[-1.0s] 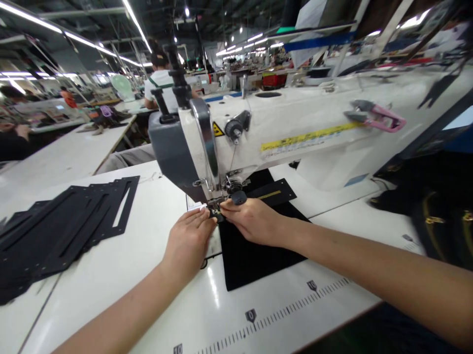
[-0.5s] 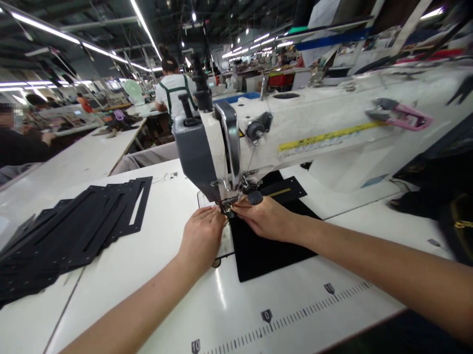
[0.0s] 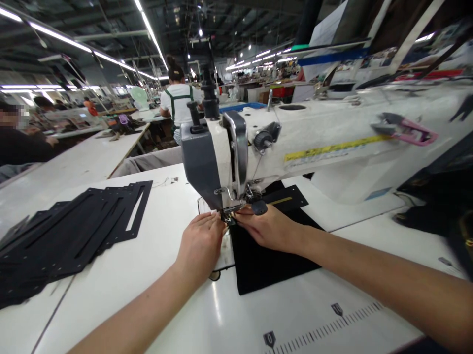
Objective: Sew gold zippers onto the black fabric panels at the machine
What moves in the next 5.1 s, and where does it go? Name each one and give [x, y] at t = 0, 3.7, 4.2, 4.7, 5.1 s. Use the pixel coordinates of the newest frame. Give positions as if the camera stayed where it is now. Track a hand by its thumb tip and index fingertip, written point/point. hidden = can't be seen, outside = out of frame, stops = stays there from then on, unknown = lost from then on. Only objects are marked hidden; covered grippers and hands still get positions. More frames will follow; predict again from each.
black fabric panel with gold zipper: hidden outside outside outside [298, 331]
right hand: [242, 222]/[231, 223] outside outside unknown

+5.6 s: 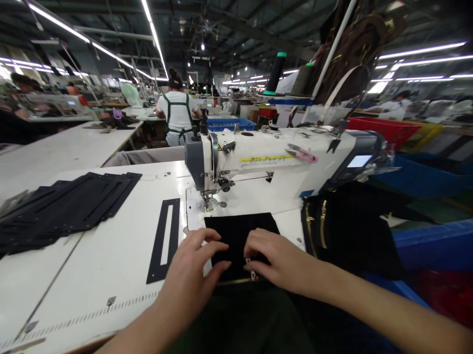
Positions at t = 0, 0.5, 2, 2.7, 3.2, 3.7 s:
black fabric panel with gold zipper: [238, 246] [240, 238] [239, 260] [237, 244] [237, 240] [238, 238]
black slotted trim strip: [165, 239] [165, 239] [165, 239] [165, 239] [170, 246] [175, 253]
left hand: [226, 263]/[230, 249] [259, 261]/[261, 265] [216, 296]/[209, 226] [213, 286]/[220, 284] unknown
right hand: [249, 265]/[250, 263] [291, 280]/[282, 278] [226, 215]/[238, 215] [219, 231]/[211, 219] [211, 238]/[200, 221] [218, 229]/[208, 217]

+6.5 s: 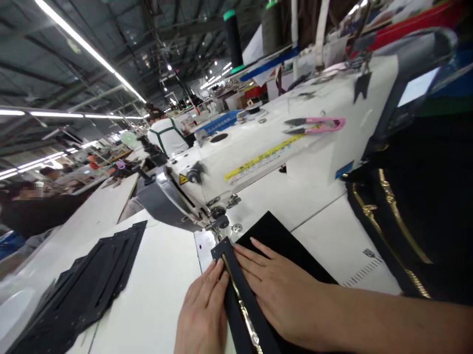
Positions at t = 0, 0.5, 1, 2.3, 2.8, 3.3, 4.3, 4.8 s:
black fabric panel with gold zipper: [277, 275] [276, 274] [265, 248] [273, 262] [270, 258] [272, 264] [254, 235] [248, 233]
black slotted trim strip: [242, 303] [247, 302] [242, 274] [250, 287] [243, 281] [239, 274] [230, 251] [231, 253]
left hand: [216, 296]/[230, 274] [216, 281]/[228, 266] [218, 261]/[226, 249] [221, 260]/[227, 249] [218, 260]/[226, 250] [220, 280]/[229, 268] [211, 254]/[220, 245] [209, 267]/[222, 256]
right hand: [246, 301]/[222, 272] [250, 284]/[218, 264] [245, 265]/[219, 250] [246, 264]/[222, 249] [248, 319]/[230, 300] [263, 349]/[248, 349] [240, 285]/[234, 289] [227, 248]/[225, 254]

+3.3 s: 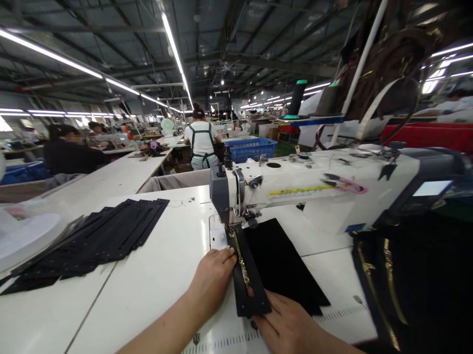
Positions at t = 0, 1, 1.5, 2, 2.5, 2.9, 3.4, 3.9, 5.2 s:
black fabric panel with gold zipper: [279, 267] [268, 243] [264, 240] [268, 241] [269, 243] [271, 238] [266, 229] [262, 226] [262, 221]
black slotted trim strip: [245, 267] [241, 247] [240, 251] [243, 249] [241, 244] [243, 240] [240, 237] [236, 233] [235, 235]
left hand: [230, 266]/[239, 260] [226, 244]/[235, 240] [224, 252]/[237, 249] [235, 253]/[239, 254] [233, 264]/[242, 258] [237, 259]/[244, 260] [235, 247]/[240, 246] [233, 250]/[240, 250] [230, 240]/[233, 244]
right hand: [263, 315]/[247, 317] [250, 272]/[241, 276] [242, 244]/[239, 248] [243, 236]/[243, 239] [253, 281]/[242, 278] [252, 272]/[245, 276] [246, 252]/[239, 257] [248, 257]/[235, 254] [243, 240]/[238, 240]

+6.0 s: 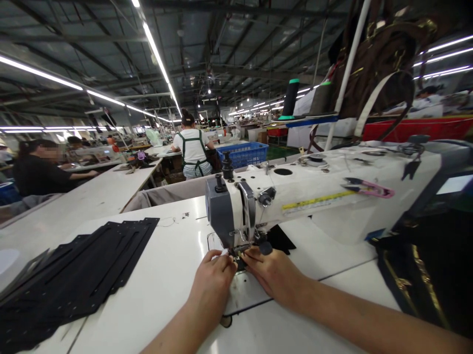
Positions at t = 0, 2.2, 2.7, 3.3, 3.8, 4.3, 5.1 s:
black fabric panel with gold zipper: [273, 239] [294, 299] [301, 301] [291, 309] [293, 302] [293, 303] [292, 305]
black slotted trim strip: [240, 260] [279, 262] [273, 257] [267, 255] [277, 252] [279, 250] [277, 247]
left hand: [235, 268]/[239, 270] outside/[331, 315] [322, 349]/[333, 303] [236, 278]/[242, 272] [231, 265]/[236, 269] [237, 274]/[240, 274] [242, 269]/[241, 273]

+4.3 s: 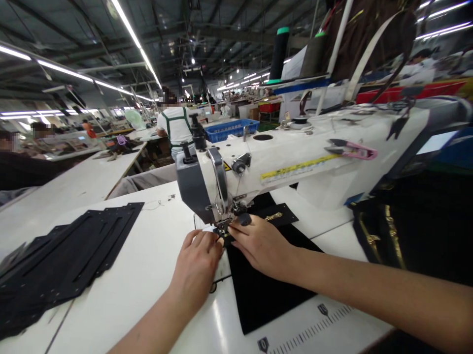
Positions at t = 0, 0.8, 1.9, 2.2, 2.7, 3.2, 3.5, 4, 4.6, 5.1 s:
black fabric panel with gold zipper: [272, 267] [271, 270] [270, 266] [267, 265] [263, 257] [237, 285] [271, 313] [264, 287] [276, 283] [284, 274]
black slotted trim strip: [260, 222] [259, 219] [259, 218] [260, 216] [241, 223] [245, 277] [253, 257] [231, 257] [239, 295] [245, 286]
left hand: [219, 248]/[223, 247] [224, 243]/[225, 247] [220, 239]/[222, 243] [217, 239]/[221, 244] [215, 239]/[218, 245] [223, 304]/[228, 286] [242, 271]/[248, 256] [226, 247]/[229, 248] [218, 282]/[230, 273] [225, 268]/[233, 265]
right hand: [235, 242]/[231, 239] [235, 241]/[231, 239] [233, 238]/[227, 239] [233, 238]/[226, 239] [245, 239]/[238, 222] [261, 280]/[261, 299] [248, 243]/[271, 266] outside/[185, 332] [268, 213]/[258, 220] [270, 207]/[264, 216]

